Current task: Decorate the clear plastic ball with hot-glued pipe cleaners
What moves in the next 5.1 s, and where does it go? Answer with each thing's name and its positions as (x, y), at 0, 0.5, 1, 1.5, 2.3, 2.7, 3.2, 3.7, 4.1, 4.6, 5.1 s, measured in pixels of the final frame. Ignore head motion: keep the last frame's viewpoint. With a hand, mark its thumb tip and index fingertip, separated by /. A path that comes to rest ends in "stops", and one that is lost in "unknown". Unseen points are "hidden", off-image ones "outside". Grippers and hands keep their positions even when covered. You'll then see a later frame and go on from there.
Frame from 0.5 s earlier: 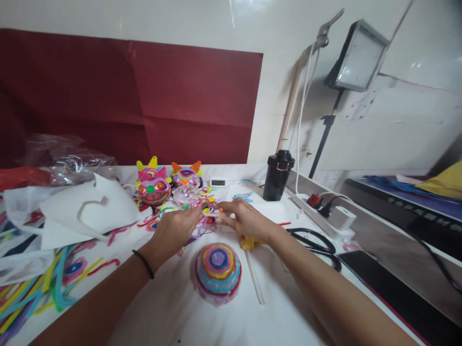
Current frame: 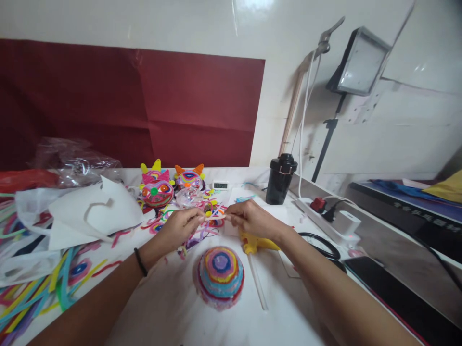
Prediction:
plastic ball with colorful stripes: (219, 276) (219, 276) (219, 276) (219, 276) (219, 276) (219, 276) (220, 275) (216, 264) (213, 259) (213, 260) (214, 266)
pale pink pipe cleaner: (215, 217) (216, 215) (216, 219) (227, 208) (230, 205) (252, 223) (251, 264) (244, 255) (245, 262) (237, 256) (242, 226)
left hand: (203, 217)/(204, 225) (205, 216)/(203, 228) (203, 226)/(207, 231) (189, 213)/(194, 216) (206, 208)/(205, 195) (220, 266)/(211, 247) (222, 292)/(206, 269) (220, 288)/(206, 248) (215, 284)/(205, 237) (204, 258)/(205, 238) (207, 260)/(201, 241)
right hand: (226, 217)/(231, 227) (225, 216)/(224, 223) (227, 216)/(229, 223) (244, 208)/(246, 216) (237, 206)/(239, 213) (237, 214)/(243, 225) (237, 245)/(240, 252) (233, 234)/(237, 245) (235, 235)/(239, 249) (234, 238)/(241, 255) (246, 227)/(247, 240)

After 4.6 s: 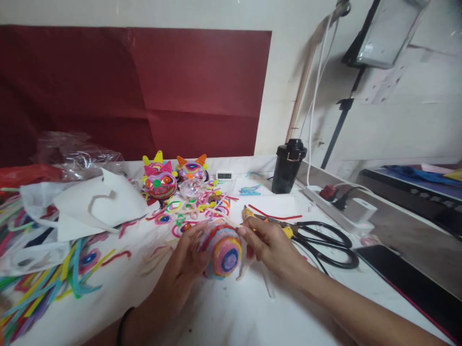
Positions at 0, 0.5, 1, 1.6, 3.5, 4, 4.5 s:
plastic ball with colorful stripes: (218, 250) (219, 256) (205, 237) (212, 245) hidden hidden hidden
pale pink pipe cleaner: (243, 245) (247, 216) (268, 240) (253, 288) stops
left hand: (208, 248)/(209, 228) (211, 250)/(205, 231) (193, 231)/(192, 214) (198, 233)/(201, 219) unknown
right hand: (239, 228)/(247, 245) (252, 216)/(252, 230) (249, 219)/(252, 237) (257, 231)/(255, 228) unknown

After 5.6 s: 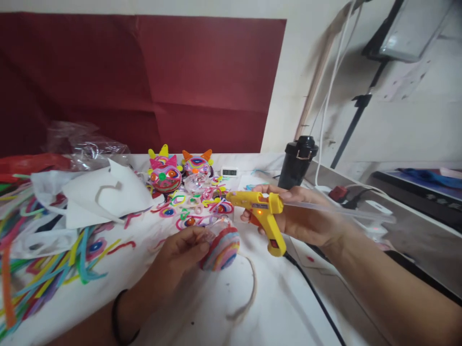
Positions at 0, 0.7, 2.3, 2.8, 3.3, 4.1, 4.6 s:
plastic ball with colorful stripes: (218, 244) (214, 240) (218, 258) stops
yellow hot glue gun: (263, 211) (255, 199) (274, 225) (274, 229) (269, 231) stops
left hand: (213, 240)/(211, 249) (208, 233)/(214, 233) (218, 250)/(215, 256) (218, 253)/(216, 256) (218, 253)/(214, 257) (216, 252)/(213, 255) (216, 251)/(209, 253)
right hand: (279, 199)/(262, 192) (256, 221)/(247, 196) (277, 246)/(278, 253) (280, 254)/(280, 253) (273, 252)/(282, 262) (271, 254)/(257, 252) (273, 253)/(273, 259)

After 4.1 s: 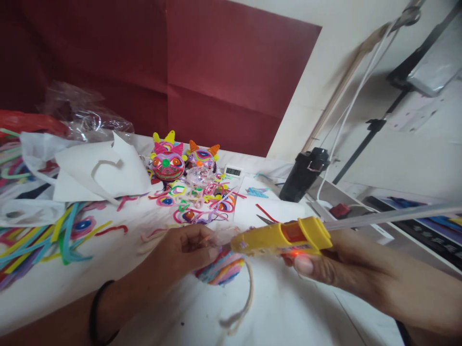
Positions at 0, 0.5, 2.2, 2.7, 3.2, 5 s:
yellow hot glue gun: (283, 239) (282, 238) (285, 245) (284, 249) (284, 254) (285, 249)
left hand: (220, 251)/(214, 253) (220, 250)/(211, 251) (217, 251)/(204, 250) (216, 250)/(205, 251) (216, 251)/(205, 249) (209, 249)/(199, 249)
right hand: (290, 263)/(269, 258) (291, 262)/(285, 268) (294, 279)/(274, 250) unknown

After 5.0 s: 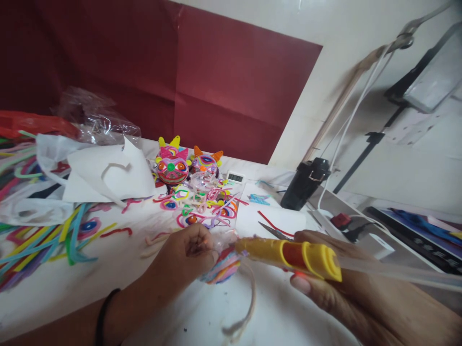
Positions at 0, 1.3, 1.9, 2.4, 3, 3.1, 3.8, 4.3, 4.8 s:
plastic ball with colorful stripes: (220, 259) (220, 251) stops
yellow hot glue gun: (290, 256) (290, 249) (289, 245) (287, 244) (281, 261) (280, 262) (286, 245) (284, 239) (286, 233)
right hand: (295, 287)/(269, 247) (295, 277)/(272, 248) (295, 270)/(281, 257) (293, 265)/(279, 254) (289, 284)/(273, 270) (291, 287)/(270, 268) (293, 266)/(277, 253) (292, 258)/(289, 265) (295, 250)/(292, 256)

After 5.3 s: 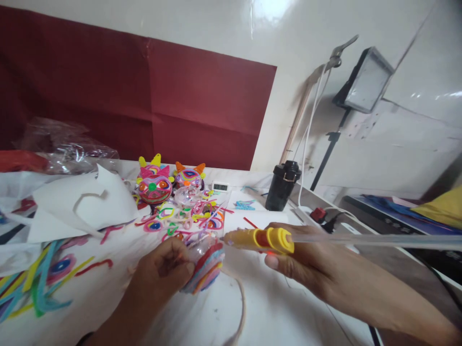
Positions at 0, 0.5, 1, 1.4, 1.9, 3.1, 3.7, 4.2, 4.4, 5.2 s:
plastic ball with colorful stripes: (204, 265) (189, 245) (187, 243) (189, 246) (197, 261) (198, 272) (198, 271) (197, 266) (199, 266) (202, 266)
pale pink pipe cleaner: (243, 306) (243, 306) (243, 306) (242, 299) (207, 240) (198, 254) (198, 254) (202, 251) (204, 253) (213, 254)
yellow hot glue gun: (260, 240) (240, 245) (244, 265) (245, 268) (246, 272) stops
left hand: (197, 259)/(184, 268) (181, 240)/(172, 252) (180, 240)/(172, 248) (183, 242)/(173, 248) (193, 257)/(183, 263) (199, 256)/(184, 264) (194, 260)/(177, 267) (195, 259)/(174, 266) (197, 263)/(177, 267) (191, 270)/(177, 272)
right hand: (265, 252)/(265, 259) (252, 247)/(240, 235) (251, 269)/(239, 266) (229, 266)/(226, 273) (231, 238)/(231, 245) (229, 253)/(225, 256) (225, 254)/(220, 258) (217, 247)/(213, 251) (219, 247)/(218, 252) (212, 257)/(228, 253)

